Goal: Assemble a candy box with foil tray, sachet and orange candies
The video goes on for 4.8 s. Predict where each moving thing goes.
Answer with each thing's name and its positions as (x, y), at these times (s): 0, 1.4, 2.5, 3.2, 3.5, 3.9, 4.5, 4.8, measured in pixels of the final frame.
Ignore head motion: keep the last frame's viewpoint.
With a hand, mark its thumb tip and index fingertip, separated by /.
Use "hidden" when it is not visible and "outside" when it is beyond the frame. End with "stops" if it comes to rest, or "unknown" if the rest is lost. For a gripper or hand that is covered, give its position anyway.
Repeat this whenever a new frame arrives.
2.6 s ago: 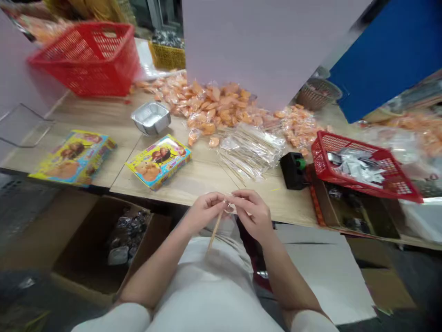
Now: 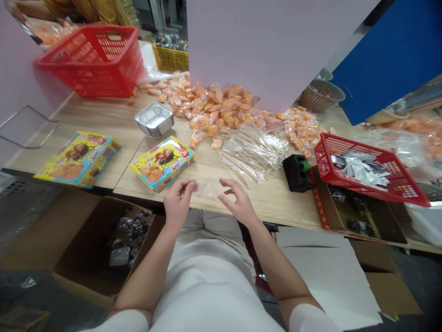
clear plastic sleeve: (206, 189) (193, 188) (214, 200) (218, 214) (218, 212) (208, 216) (206, 216) (209, 216)
left hand: (193, 182)/(195, 182) (161, 187)/(148, 168) (212, 195)/(211, 176) (223, 204)/(218, 198) (222, 203)/(217, 198) (216, 201)/(212, 202) (213, 196)/(208, 197) (219, 197)/(214, 199)
right hand: (219, 196)/(218, 181) (192, 201)/(198, 185) (213, 197)/(211, 197) (221, 191)/(222, 199) (221, 193)/(222, 198) (235, 178)/(237, 175) (243, 178)/(240, 181) (237, 186)/(237, 190)

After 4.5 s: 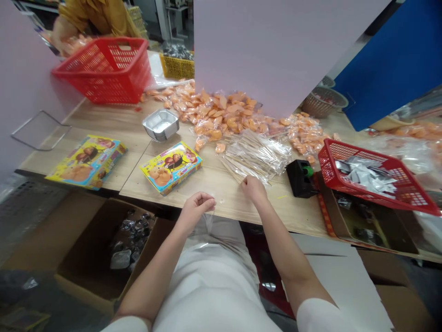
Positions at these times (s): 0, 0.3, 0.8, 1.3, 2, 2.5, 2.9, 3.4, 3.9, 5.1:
clear plastic sleeve: (209, 219) (213, 220) (234, 235) (231, 236) (232, 238) (232, 237) (232, 239) (232, 238) (212, 203) (217, 216)
small bunch of wooden skewers: (236, 175) (238, 181) (234, 232) (234, 225) (236, 230) (236, 229) (237, 229) (236, 228) (278, 186) (272, 184)
left hand: (216, 200)/(212, 201) (222, 201)/(218, 203) (242, 228)/(238, 230) (240, 227)/(235, 227) (237, 229)/(235, 232) (239, 227)/(234, 231) (239, 230)/(234, 232) (236, 227)/(231, 233) (213, 196)/(212, 199) (228, 209)/(221, 208)
right hand: (246, 183)/(243, 185) (240, 190)/(240, 194) (228, 200)/(222, 205) (233, 200)/(227, 201) (238, 203)/(226, 202) (238, 200)/(239, 210) (237, 200)/(239, 211) (239, 201)/(231, 203) (271, 184)/(267, 187) (243, 191)/(239, 191)

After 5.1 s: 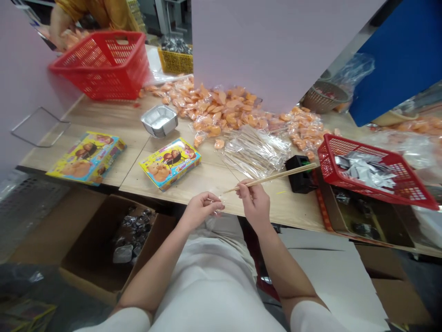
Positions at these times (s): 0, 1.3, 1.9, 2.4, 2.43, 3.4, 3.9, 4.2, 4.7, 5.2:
clear plastic sleeve: (215, 210) (225, 203) (220, 198) (222, 199) (221, 200) (214, 220) (217, 217) (222, 221) (228, 221) (226, 221)
small bunch of wooden skewers: (269, 178) (227, 198) (220, 196) (222, 197) (221, 198) (214, 221) (218, 216) (222, 222) (227, 223) (225, 225)
left hand: (226, 204)/(219, 203) (228, 201)/(223, 195) (221, 195)/(222, 192) (220, 194)/(223, 194) (220, 193)/(222, 193) (219, 191)/(220, 191) (213, 182)/(214, 182) (220, 185)/(222, 186) (231, 195)/(231, 190) (235, 200)/(235, 201)
right hand: (241, 185)/(237, 186) (230, 193)/(230, 182) (226, 194)/(222, 190) (235, 189)/(230, 192) (238, 190)/(234, 192) (234, 198)/(231, 203) (262, 244)/(261, 244) (263, 221)/(262, 221) (237, 195)/(235, 191) (241, 199)/(231, 196)

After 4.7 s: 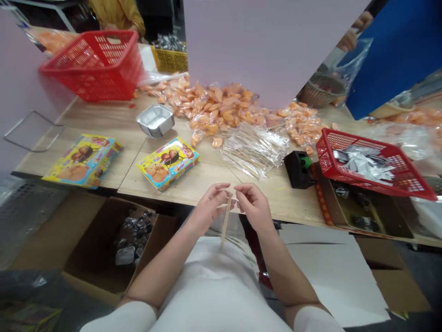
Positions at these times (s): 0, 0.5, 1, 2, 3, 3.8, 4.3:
clear plastic sleeve: (227, 219) (225, 219) (223, 217) (218, 217) (271, 152) hidden hidden
small bunch of wooden skewers: (226, 221) (224, 223) (222, 221) (217, 219) (271, 152) hidden hidden
clear plastic sleeve: hidden hidden hidden hidden (213, 192) (211, 191) (215, 203)
left hand: (229, 193)/(229, 188) (233, 198)/(233, 199) (233, 198)/(233, 197) (230, 194)/(231, 193) (209, 194)/(210, 187) (209, 194)/(210, 190) (218, 203)/(216, 196)
right hand: (234, 192)/(233, 189) (239, 196)/(229, 194) (241, 195)/(228, 193) (251, 189)/(243, 177) (290, 143)/(285, 148) (215, 189)/(213, 189) (228, 179)/(225, 179)

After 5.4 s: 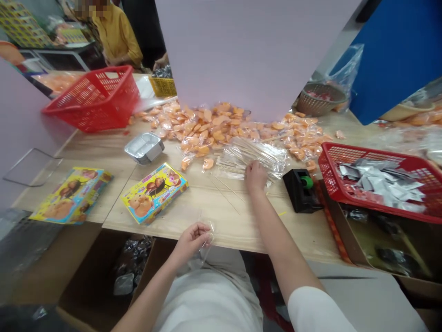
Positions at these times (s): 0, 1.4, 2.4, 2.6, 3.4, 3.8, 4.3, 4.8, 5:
clear plastic sleeve: (206, 243) (206, 249) (205, 249) (206, 241) (202, 257) (212, 254) (213, 264) (211, 258) (212, 251)
loose wooden skewers: (231, 188) (220, 192) (219, 197) stops
left hand: (211, 234)/(209, 232) (212, 233)/(204, 232) (210, 231)/(206, 230) (210, 232)/(206, 231) (204, 248)/(204, 236) (216, 270)/(220, 244) (213, 256)/(215, 250) (217, 250)/(218, 242) (216, 249)/(213, 243)
right hand: (250, 167)/(250, 166) (224, 195)/(221, 194) (249, 173)/(247, 168) (245, 172)/(242, 166) (221, 227)/(219, 223) (216, 230)/(213, 227) (209, 246)/(207, 227) (235, 218)/(230, 225) (217, 247)/(222, 216)

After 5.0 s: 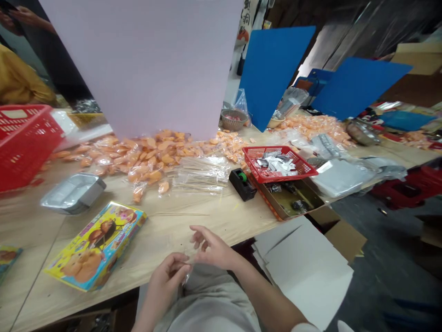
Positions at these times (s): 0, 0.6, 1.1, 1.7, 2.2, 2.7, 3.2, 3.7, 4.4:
clear plastic sleeve: (188, 268) (181, 260) (161, 262) (154, 262) (151, 262) (155, 265) (166, 264) (159, 282) (177, 265)
left hand: (191, 263)/(187, 261) (162, 263)/(160, 266) (125, 269)/(121, 268) (115, 269)/(117, 265) (105, 286)/(113, 272) (126, 287)/(134, 283) (131, 276)/(138, 273) (120, 281)/(126, 282) (119, 273)/(89, 247)
right hand: (190, 259)/(188, 230) (202, 227)/(205, 233) (188, 244)/(192, 247) (186, 241)/(188, 247) (180, 250)/(184, 248) (176, 248)/(180, 246) (191, 251)/(187, 257) (200, 274)/(187, 267) (153, 250)/(158, 250)

